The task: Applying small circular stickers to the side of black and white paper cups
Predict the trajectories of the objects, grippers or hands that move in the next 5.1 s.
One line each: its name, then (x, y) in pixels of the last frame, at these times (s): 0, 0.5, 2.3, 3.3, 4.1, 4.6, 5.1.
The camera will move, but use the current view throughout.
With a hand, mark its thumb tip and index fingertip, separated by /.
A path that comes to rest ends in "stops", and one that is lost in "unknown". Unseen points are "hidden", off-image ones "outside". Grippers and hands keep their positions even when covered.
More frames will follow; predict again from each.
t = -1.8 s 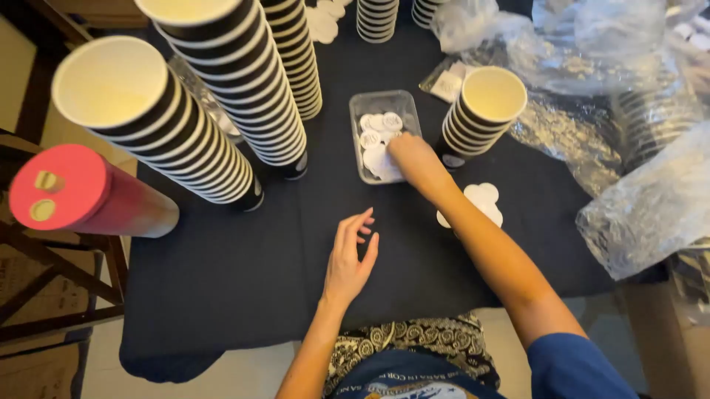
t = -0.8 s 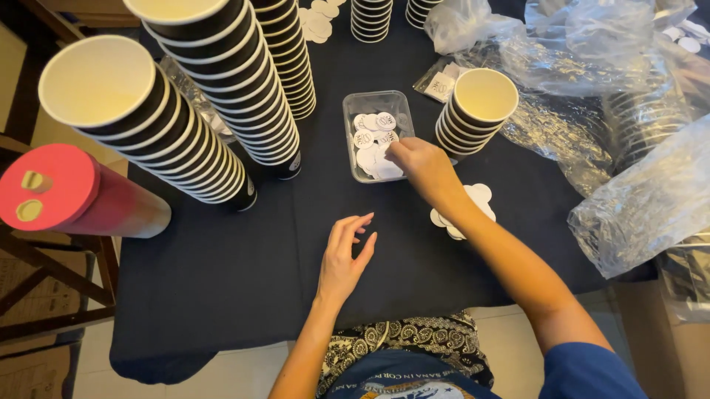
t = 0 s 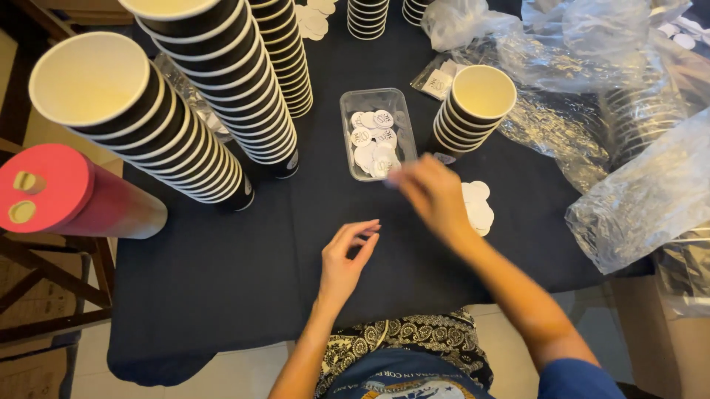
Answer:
round white logo sticker: (393, 181) (406, 254) hidden hidden hidden hidden hidden
taller stack of black paper cups: (285, 55) (285, 55) hidden (292, 236) (315, 189) (324, 57) (299, 73)
short stack of black paper cups: hidden hidden hidden (409, 218) (368, 243) (368, 243) (359, 250)
left hand: (376, 238)/(377, 220) (398, 260)/(398, 244) (349, 240)/(312, 209) (336, 249)/(263, 231) (366, 201)/(277, 159) (361, 299)/(299, 227) (386, 270)/(324, 233)
right hand: (394, 178)/(394, 181) (399, 277)/(407, 257) unknown

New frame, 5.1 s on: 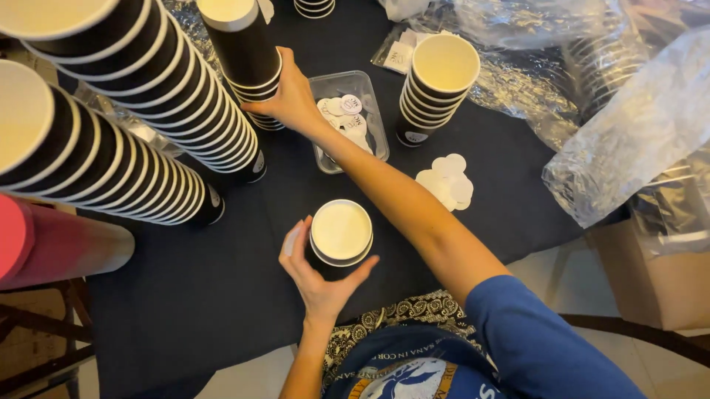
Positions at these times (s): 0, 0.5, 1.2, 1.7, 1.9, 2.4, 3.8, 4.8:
round white logo sticker: hidden (261, 215) (261, 215) (362, 276) (369, 280) (371, 288) (395, 274) (384, 274)
taller stack of black paper cups: (248, 61) (264, 101) stops
short stack of black paper cups: (339, 241) (334, 197) (310, 186) stops
left hand: (371, 255)/(301, 229) (355, 227)/(301, 193) (340, 215)/(276, 189) (387, 268)/(381, 261) (391, 273)/(392, 263) (394, 283)/(394, 263) (393, 285)/(387, 265) (388, 272)/(384, 264)
right hand: (241, 107)/(271, 50) (379, 214)/(363, 136) (340, 230)/(355, 172) (389, 280)/(392, 256) (392, 278)/(392, 254) (396, 287)/(395, 263) (391, 289)/(391, 268) (384, 289)/(386, 265)

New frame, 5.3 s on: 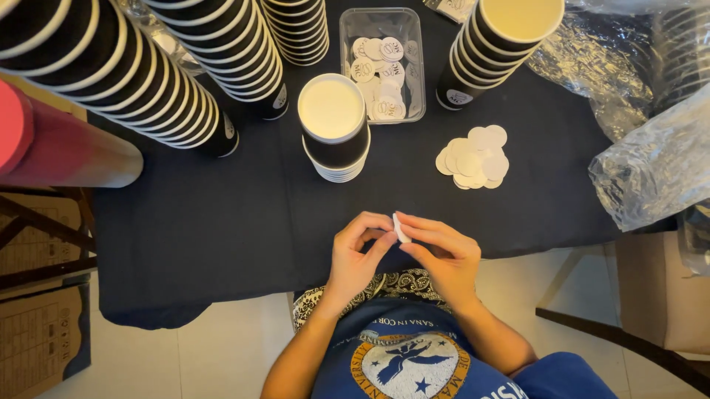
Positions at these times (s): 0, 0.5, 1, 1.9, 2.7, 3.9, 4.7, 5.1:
round white logo sticker: (399, 228) (403, 224) (390, 227) (399, 197) (488, 99) (459, 167) (419, 211) (415, 214)
round sticker backing paper: hidden (417, 214) (465, 179) hidden hidden hidden hidden hidden
short stack of black paper cups: (334, 129) (334, 129) (334, 129) (334, 129) (328, 189) (280, 117) stops
black paper cup with white rim: hidden hidden hidden hidden (394, 187) (380, 163) (396, 157) (396, 157)
left hand: (397, 232)/(396, 228) (390, 229)/(389, 229) (372, 227)/(370, 226) (372, 186)/(280, 126) (372, 204)/(340, 156) (402, 191)/(355, 136) (403, 218)/(399, 217) (400, 216)/(395, 215)
right hand: (395, 244)/(401, 229) (429, 211)/(424, 212) (453, 186)/(461, 186) (406, 210)/(413, 195) (395, 185)/(486, 113) (466, 188)/(460, 178) (425, 230)/(418, 222) (424, 215)/(433, 203)

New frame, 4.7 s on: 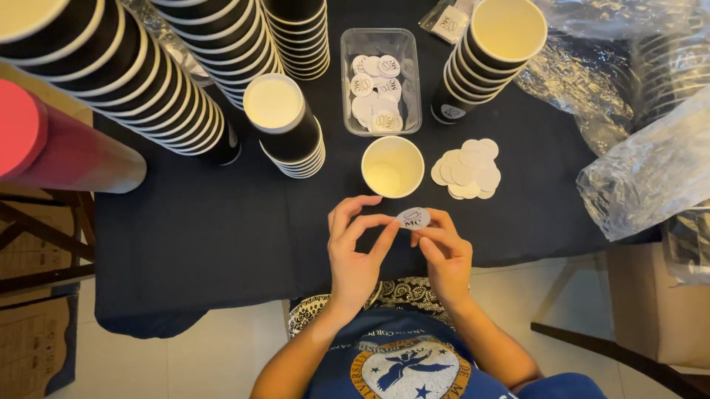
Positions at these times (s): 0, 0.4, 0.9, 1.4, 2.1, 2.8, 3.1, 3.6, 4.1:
round white logo sticker: (414, 218) (411, 221) (434, 207) (425, 202) (409, 210) (415, 244) (417, 275) (419, 287) (423, 312)
black paper cup with white rim: (393, 167) (393, 167) (393, 167) (393, 167) (398, 176) (372, 177) (383, 196) (387, 207) (388, 218)
left hand: (398, 224)/(395, 223) (396, 222)/(391, 221) (461, 385)/(527, 391) outside/(421, 389) (406, 210)/(373, 148) (381, 198)/(367, 168) (389, 200)/(368, 184) (399, 229)/(359, 179) (375, 244)/(374, 228)
right hand: (420, 237)/(413, 230) (419, 223)/(427, 211) (444, 213)/(447, 212) (435, 207)/(440, 210) (419, 209)/(424, 209) (426, 245)/(429, 241) (431, 271)/(424, 263) (437, 280)/(426, 273) (441, 303)/(431, 297)

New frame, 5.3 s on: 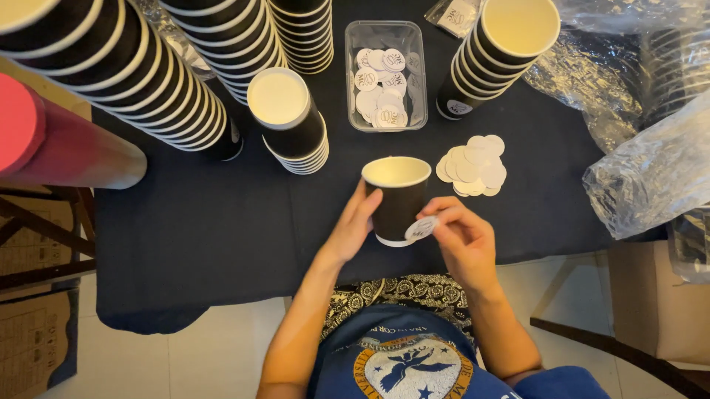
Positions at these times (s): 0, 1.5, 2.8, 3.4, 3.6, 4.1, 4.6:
round white logo sticker: (422, 228) (413, 251) (386, 197) (388, 194) (388, 194) (392, 200) (390, 203)
black paper cup with white rim: (396, 199) (384, 189) stops
left hand: (383, 190)/(380, 164) (384, 219)/(373, 162) (365, 176)/(369, 156) (367, 177)/(370, 155) (367, 177)/(370, 154) (374, 187)/(373, 159) (373, 189)/(374, 160)
right hand: (435, 227)/(438, 229) (423, 252)/(428, 250) (401, 202)/(403, 196) (402, 198)/(404, 193) (402, 198)/(405, 192) (395, 201)/(411, 192) (392, 194)/(402, 146)

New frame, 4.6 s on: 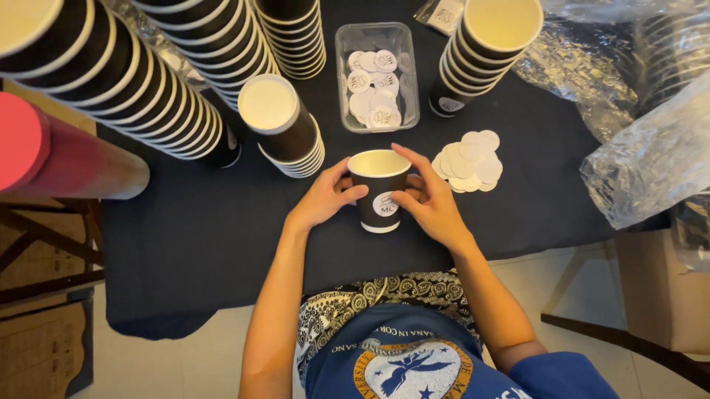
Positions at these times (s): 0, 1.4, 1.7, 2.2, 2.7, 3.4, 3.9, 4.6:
short stack of black paper cups: (282, 125) (347, 172) (362, 188) (303, 144) (296, 145) (308, 139) (283, 135) (283, 135)
black paper cup with white rim: (379, 190) (502, 9) stops
black paper cup with white rim: hidden (391, 174) (416, 196) (439, 181) (391, 109) (320, 99) (355, 170) (368, 168)
left hand: (370, 190)/(371, 161) (377, 193)/(341, 148) (396, 212)/(364, 160) (335, 160)/(266, 135) (367, 187)/(231, 116) (346, 151)/(278, 105) (404, 200)/(291, 155) (389, 203)/(346, 145)
right hand: (388, 195)/(396, 147) (381, 213)/(433, 114) (398, 217)/(444, 163) (484, 150)/(445, 140) (406, 106)/(438, 40) (292, 106)/(313, 49) (400, 119)/(368, 130) (383, 121)/(385, 101)

